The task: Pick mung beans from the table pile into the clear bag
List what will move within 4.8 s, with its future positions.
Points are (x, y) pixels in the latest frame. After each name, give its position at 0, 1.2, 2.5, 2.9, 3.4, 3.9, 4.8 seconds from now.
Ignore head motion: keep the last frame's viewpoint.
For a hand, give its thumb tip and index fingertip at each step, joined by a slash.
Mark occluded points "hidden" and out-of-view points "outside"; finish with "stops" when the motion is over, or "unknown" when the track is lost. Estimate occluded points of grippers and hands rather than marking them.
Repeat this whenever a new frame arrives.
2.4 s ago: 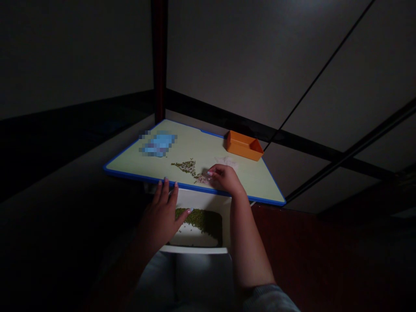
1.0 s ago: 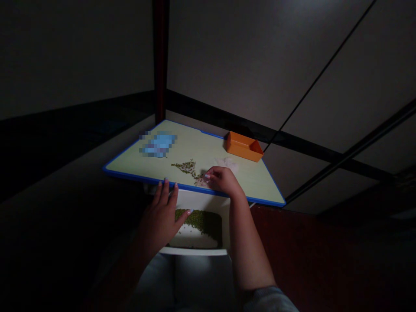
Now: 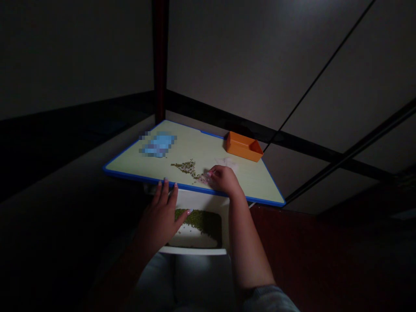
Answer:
small clear pinkish plastic bag: (207, 177) (204, 179) (216, 174) (212, 175) (211, 175) (212, 174) (221, 172)
right hand: (211, 175)/(209, 176) (208, 176)/(205, 176) (221, 171)/(219, 171) (216, 174)/(215, 174) (215, 174)/(214, 175) (217, 173)/(216, 172) (223, 172)/(224, 172)

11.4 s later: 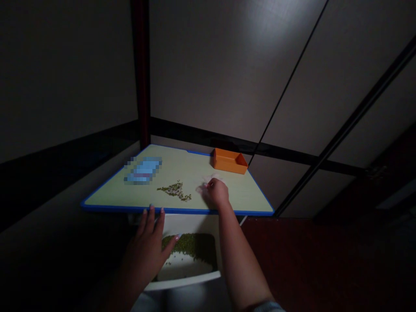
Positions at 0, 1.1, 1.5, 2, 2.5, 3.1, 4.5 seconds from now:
small clear pinkish plastic bag: (203, 188) (210, 184) (212, 182) (213, 183) (211, 183) (207, 185) (207, 183)
right hand: (207, 186)/(208, 187) (215, 183)/(215, 184) (218, 179)/(217, 180) (217, 180)/(216, 181) (216, 180)/(214, 181) (209, 182)/(209, 184) (212, 179)/(211, 180)

